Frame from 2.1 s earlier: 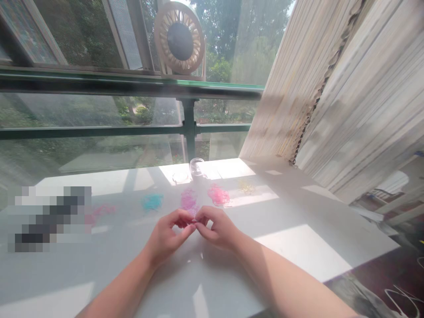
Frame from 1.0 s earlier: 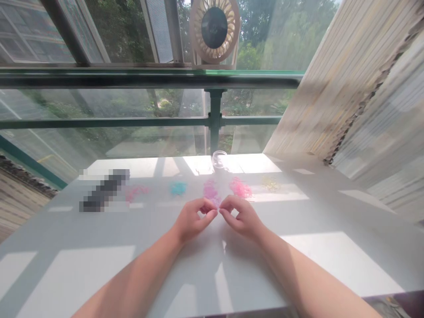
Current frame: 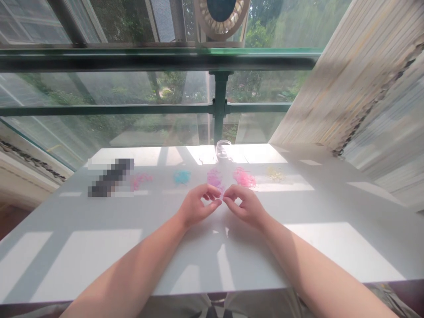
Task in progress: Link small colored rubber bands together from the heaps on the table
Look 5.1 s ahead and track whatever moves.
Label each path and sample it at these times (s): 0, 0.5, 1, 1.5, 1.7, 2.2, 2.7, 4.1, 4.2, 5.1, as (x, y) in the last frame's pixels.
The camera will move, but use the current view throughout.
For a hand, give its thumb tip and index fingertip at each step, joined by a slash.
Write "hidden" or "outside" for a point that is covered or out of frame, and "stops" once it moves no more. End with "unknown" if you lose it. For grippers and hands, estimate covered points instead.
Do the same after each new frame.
left hand: (220, 201)/(220, 197) (218, 200)/(220, 198) (218, 200)/(220, 199) (219, 200)/(220, 200) (221, 204)/(221, 201) (218, 200)/(220, 200) (218, 200)/(219, 200) (187, 177)/(189, 176) (179, 175)/(181, 173) (176, 178)/(179, 172)

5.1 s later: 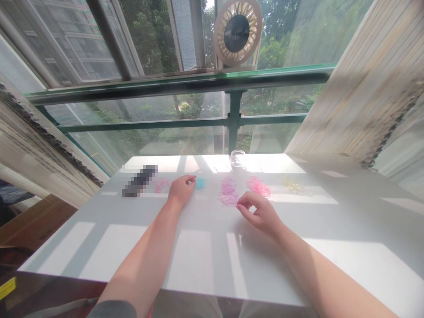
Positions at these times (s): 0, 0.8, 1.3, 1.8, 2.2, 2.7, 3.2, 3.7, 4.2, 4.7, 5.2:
pink-purple rubber band chain: (233, 203) (234, 204) (236, 204) (233, 206) (235, 205) (234, 205) (236, 203) (235, 202) (235, 203) (225, 199) (227, 197)
small pink rubber band: hidden hidden hidden hidden hidden hidden hidden (155, 191) (168, 190) (207, 188) (224, 194)
left hand: (193, 184)/(196, 179) (194, 182)/(197, 175) (237, 191)/(239, 189) (177, 191)/(180, 189) (158, 195)/(153, 191) (156, 196)/(154, 192) (152, 194)/(150, 192) (157, 188)/(155, 187) (168, 189)/(164, 187) (208, 190)/(204, 186) (223, 195)/(222, 190)
right hand: (241, 207)/(239, 209) (240, 207)/(245, 214) (238, 207)/(247, 215) (237, 207)/(246, 215) (239, 205)/(247, 214) (239, 205)/(246, 214) (242, 202)/(248, 212) (241, 201)/(247, 210) (242, 203)/(247, 212) (227, 203)/(225, 194) (230, 200)/(227, 195)

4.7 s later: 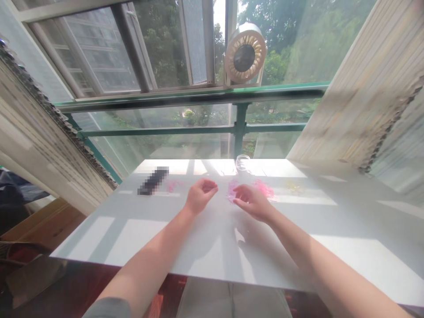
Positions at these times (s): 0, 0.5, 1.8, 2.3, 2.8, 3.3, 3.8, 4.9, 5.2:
small pink rubber band: (217, 189) (232, 195) (235, 201) hidden hidden hidden hidden hidden hidden
left hand: (217, 191)/(214, 187) (230, 196)/(230, 192) (235, 202)/(234, 203) (234, 206)/(232, 207) (229, 208)/(228, 208) (231, 203)/(229, 204) (233, 205)/(231, 206) (227, 198)/(226, 200) (231, 202)/(230, 204)
right hand: (235, 202)/(233, 195) (237, 201)/(234, 197) (238, 201)/(238, 203) (240, 208)/(243, 207) (241, 207)/(245, 206) (240, 200)/(243, 198) (235, 203)/(240, 207) (236, 201)/(241, 205) (235, 202)/(236, 200)

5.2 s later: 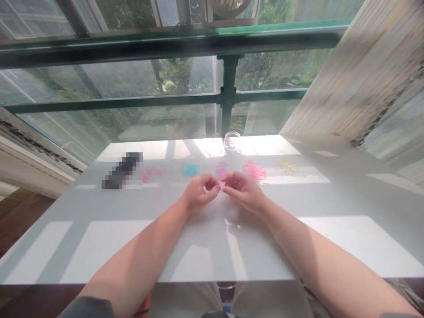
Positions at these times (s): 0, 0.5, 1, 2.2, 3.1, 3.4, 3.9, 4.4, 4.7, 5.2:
left hand: (218, 188)/(218, 190) (213, 183)/(211, 185) (219, 188)/(218, 190) (214, 186)/(213, 189) (212, 186)/(211, 188) (220, 191)/(220, 186) (218, 188)/(218, 189) (210, 178)/(209, 180) (183, 165)/(183, 165) (184, 168)/(185, 167)
right hand: (223, 189)/(225, 186) (226, 185)/(230, 189) (224, 189)/(224, 189) (229, 186)/(229, 187) (229, 187)/(230, 189) (227, 190)/(228, 192) (226, 188)/(227, 192) (235, 178)/(236, 180) (234, 178)/(236, 180) (231, 180)/(232, 182)

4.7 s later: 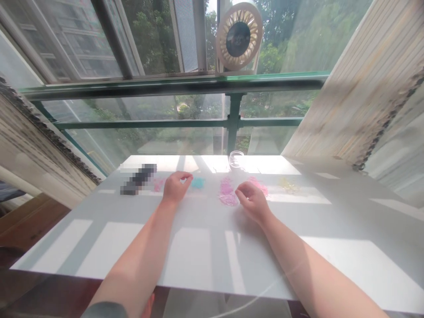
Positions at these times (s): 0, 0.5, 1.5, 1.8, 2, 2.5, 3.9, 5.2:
left hand: (192, 178)/(192, 178) (192, 181)/(194, 180) (187, 186)/(197, 181) (185, 187)/(195, 177) (186, 188)/(195, 178) (190, 187)/(196, 179) (190, 189)/(198, 176) (192, 191)/(201, 184)

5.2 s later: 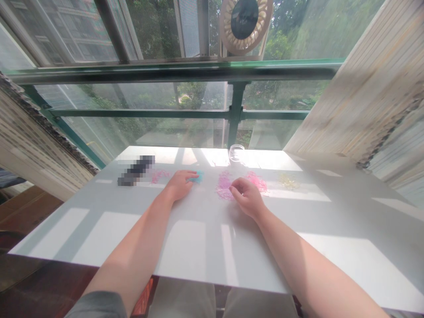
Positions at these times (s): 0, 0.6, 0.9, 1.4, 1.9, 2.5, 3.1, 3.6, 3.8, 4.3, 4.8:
left hand: (189, 183)/(199, 177) (190, 182)/(198, 168) (191, 183)/(199, 171) (191, 180)/(197, 167) (185, 168)/(183, 162) (193, 178)/(195, 175) (193, 179)/(194, 174) (186, 167)/(190, 173) (180, 164)/(186, 171) (190, 181)/(188, 189) (187, 174)/(189, 176)

